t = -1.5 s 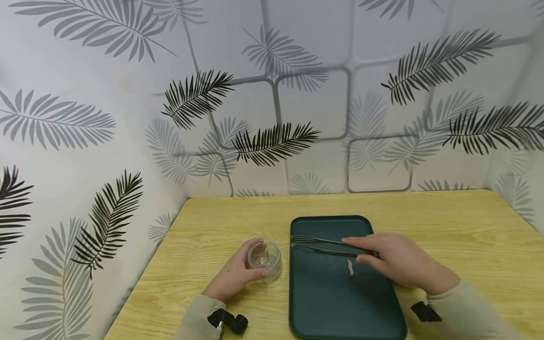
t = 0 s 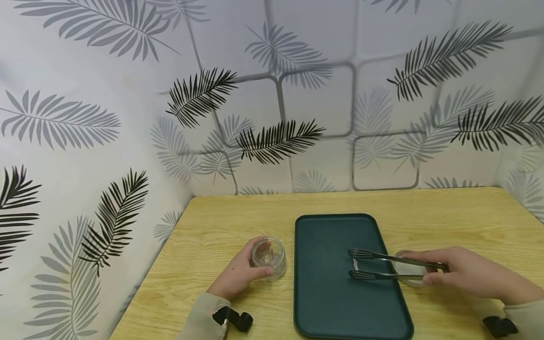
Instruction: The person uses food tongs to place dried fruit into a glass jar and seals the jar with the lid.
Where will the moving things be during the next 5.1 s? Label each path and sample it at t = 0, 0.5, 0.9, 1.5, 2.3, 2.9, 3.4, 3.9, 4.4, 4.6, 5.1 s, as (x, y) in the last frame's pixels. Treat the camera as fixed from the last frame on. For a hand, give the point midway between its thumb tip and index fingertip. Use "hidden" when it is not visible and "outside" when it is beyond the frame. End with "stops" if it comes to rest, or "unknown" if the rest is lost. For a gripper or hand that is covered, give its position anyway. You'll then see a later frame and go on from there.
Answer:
metal food tongs: (405, 268) (405, 267) (405, 264) (381, 255) (332, 245) (320, 245) (332, 244) (360, 244) (393, 245) (407, 241) (444, 240)
dried fruit piece: (355, 264) (355, 263) (352, 258) (327, 249) (280, 241) (269, 245) hidden hidden hidden hidden hidden
right hand: (400, 257) (401, 259) (400, 257) (378, 249) (333, 240) (321, 239) (331, 239) (358, 239) (387, 239) (402, 237) (434, 234)

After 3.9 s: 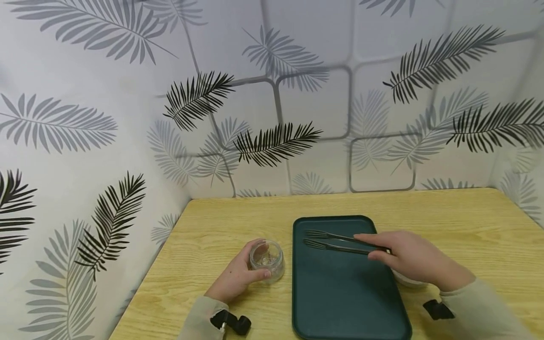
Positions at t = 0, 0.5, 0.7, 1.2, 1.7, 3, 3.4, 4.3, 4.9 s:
metal food tongs: (357, 246) (390, 246) (404, 242) (441, 241) (459, 246) (460, 254) stops
round white jar lid: (410, 277) (410, 277) (410, 277) (410, 277) (410, 277) (410, 277) (411, 269) (411, 258) (401, 258)
right hand: (355, 241) (384, 240) (399, 239) (431, 235) (452, 240) (407, 249) (403, 259) (397, 252) (387, 250)

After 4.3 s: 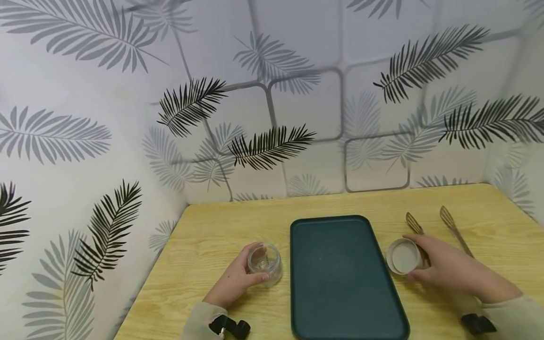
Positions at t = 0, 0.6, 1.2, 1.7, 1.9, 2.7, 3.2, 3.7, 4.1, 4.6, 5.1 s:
round white jar lid: (405, 257) (395, 257) (392, 257) (385, 252) (372, 249) (288, 259) (276, 259) (272, 257) stops
right hand: (393, 250) (382, 249) (377, 244) (373, 240) (360, 238) (282, 250) (270, 252) (268, 249) (271, 247) (271, 251) (270, 247)

